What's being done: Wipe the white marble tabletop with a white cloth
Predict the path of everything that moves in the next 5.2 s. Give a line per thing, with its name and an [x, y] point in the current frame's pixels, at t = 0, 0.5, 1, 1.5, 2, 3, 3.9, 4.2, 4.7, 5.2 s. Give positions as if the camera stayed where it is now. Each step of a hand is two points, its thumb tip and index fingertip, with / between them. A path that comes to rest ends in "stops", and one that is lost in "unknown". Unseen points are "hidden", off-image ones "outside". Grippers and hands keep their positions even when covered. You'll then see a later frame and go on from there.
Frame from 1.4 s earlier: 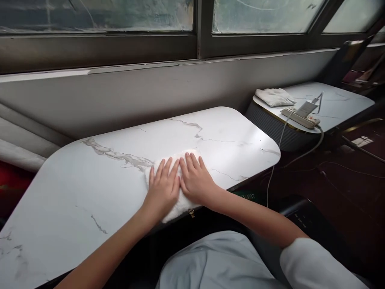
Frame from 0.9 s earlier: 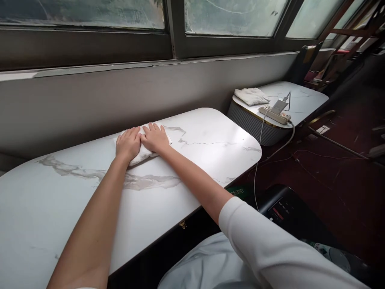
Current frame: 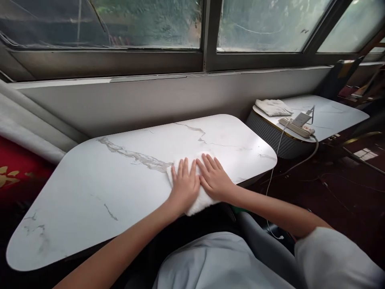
white folded cloth: [194, 185] [199, 141] [207, 139] [253, 166] [226, 128] [227, 173] [190, 132] [189, 157] [164, 197] [155, 143]
left hand: [196, 175]/[194, 162] [199, 133]/[201, 128] [209, 131]/[206, 125] [261, 163]/[255, 148] [227, 121]/[225, 116] [232, 168]/[231, 154] [190, 126]/[190, 121] [191, 150]/[191, 142] [161, 186]/[166, 171] [153, 135]/[155, 130]
right hand: [198, 178]/[196, 161] [203, 134]/[201, 127] [211, 132]/[207, 126] [258, 161]/[252, 147] [228, 121]/[226, 118] [233, 167]/[230, 150] [193, 127]/[192, 120] [192, 152]/[194, 141] [165, 188]/[169, 170] [157, 137]/[158, 129]

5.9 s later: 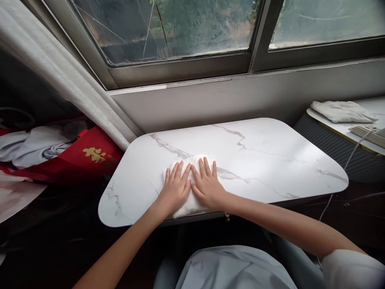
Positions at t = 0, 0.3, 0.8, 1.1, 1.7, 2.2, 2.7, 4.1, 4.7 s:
white folded cloth: [188, 187] [173, 193] [163, 141] [150, 144] [139, 203] [170, 144] [191, 153] [204, 140] [237, 185]
left hand: [187, 180]/[190, 166] [169, 185]/[170, 170] [158, 134]/[162, 130] [146, 139]/[149, 134] [133, 194]/[135, 180] [167, 139]/[167, 134] [189, 143]/[187, 137] [205, 134]/[204, 129] [236, 179]/[236, 163]
right hand: [189, 185]/[190, 166] [170, 194]/[172, 171] [160, 136]/[164, 131] [147, 141]/[151, 134] [135, 201]/[136, 182] [170, 142]/[170, 133] [193, 148]/[191, 138] [209, 137]/[205, 130] [240, 182]/[233, 166]

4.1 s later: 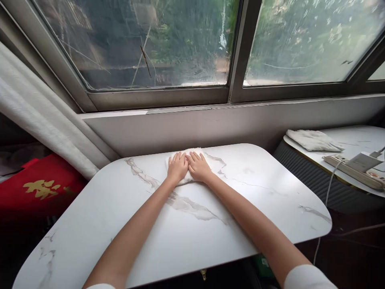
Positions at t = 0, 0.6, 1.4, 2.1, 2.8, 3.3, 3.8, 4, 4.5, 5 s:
white folded cloth: [185, 167] [214, 229] [210, 158] [255, 215] [242, 158] [290, 209] [271, 174] [253, 158] [250, 161] [235, 228]
left hand: [185, 160]/[186, 155] [214, 220]/[214, 198] [211, 154]/[210, 148] [264, 213]/[255, 191] [244, 152]/[242, 146] [303, 208]/[290, 187] [269, 164]/[271, 159] [254, 151]/[255, 147] [251, 156]/[251, 150] [239, 217]/[243, 200]
right hand: [189, 164]/[186, 156] [218, 225]/[210, 203] [215, 154]/[212, 148] [261, 206]/[251, 187] [248, 152]/[242, 147] [294, 199]/[282, 183] [274, 166]/[268, 158] [258, 152]/[254, 146] [255, 156]/[251, 149] [243, 217]/[243, 196]

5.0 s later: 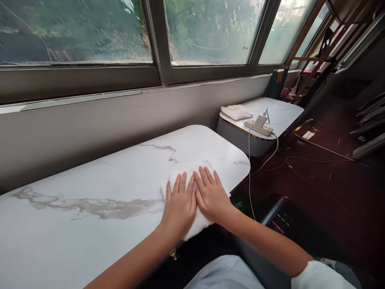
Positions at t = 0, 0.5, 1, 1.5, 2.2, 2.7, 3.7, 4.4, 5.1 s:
white folded cloth: [191, 202] [151, 206] [138, 158] [142, 204] [98, 185] [87, 198] outside [146, 152] [198, 144]
left hand: [193, 192]/[194, 176] [148, 195]/[151, 182] [132, 149]/[135, 144] [136, 194]/[137, 180] [88, 179]/[90, 169] [79, 189]/[83, 178] outside [142, 146]/[138, 141] [198, 139]/[197, 133]
right hand: [196, 190]/[193, 173] [150, 193]/[152, 175] [137, 148]/[136, 144] [148, 191]/[137, 179] [96, 179]/[93, 168] [88, 189]/[88, 175] outside [146, 146]/[141, 141] [204, 139]/[200, 128]

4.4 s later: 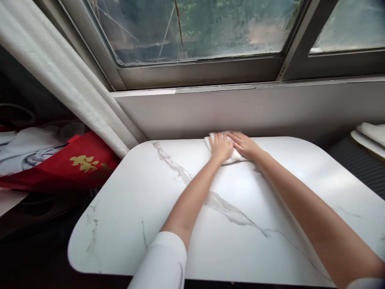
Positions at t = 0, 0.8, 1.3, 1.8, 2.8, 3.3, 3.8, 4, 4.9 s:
white folded cloth: [229, 148] [298, 166] [188, 159] [125, 181] [357, 204] [338, 211] [189, 208] [146, 217] [303, 238]
left hand: [229, 141]/[225, 134] [306, 160]/[302, 150] [186, 155]/[190, 148] [125, 172]/[132, 163] [374, 194]/[355, 179] [347, 203]/[339, 188] [188, 200]/[191, 183] [144, 209]/[150, 191] [320, 237]/[295, 201]
right hand: [232, 142]/[227, 135] [313, 163]/[316, 146] [192, 157]/[197, 145] [128, 175]/[136, 160] [373, 208]/[356, 182] [351, 215]/[352, 192] [189, 205]/[194, 183] [146, 214]/[153, 189] [311, 233]/[298, 202]

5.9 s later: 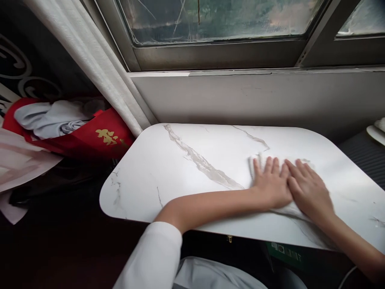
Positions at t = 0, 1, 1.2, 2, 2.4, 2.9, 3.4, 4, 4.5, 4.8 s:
white folded cloth: [286, 188] [134, 168] [144, 167] [292, 165] [323, 164] [299, 150] [221, 136] [153, 139] [174, 136] [226, 134]
left hand: [293, 182]/[286, 164] [131, 165]/[135, 154] [142, 164]/[145, 152] [300, 160]/[291, 146] [335, 158]/[328, 148] [307, 142]/[300, 134] [224, 131]/[223, 124] [151, 135]/[152, 128] [176, 132]/[174, 126] [230, 131]/[226, 123]
right hand: [279, 173]/[275, 158] [133, 160]/[137, 149] [144, 158]/[148, 147] [300, 155]/[290, 146] [337, 155]/[331, 145] [308, 139]/[301, 132] [225, 128]/[226, 122] [152, 131]/[155, 125] [178, 128]/[176, 123] [232, 126]/[227, 121]

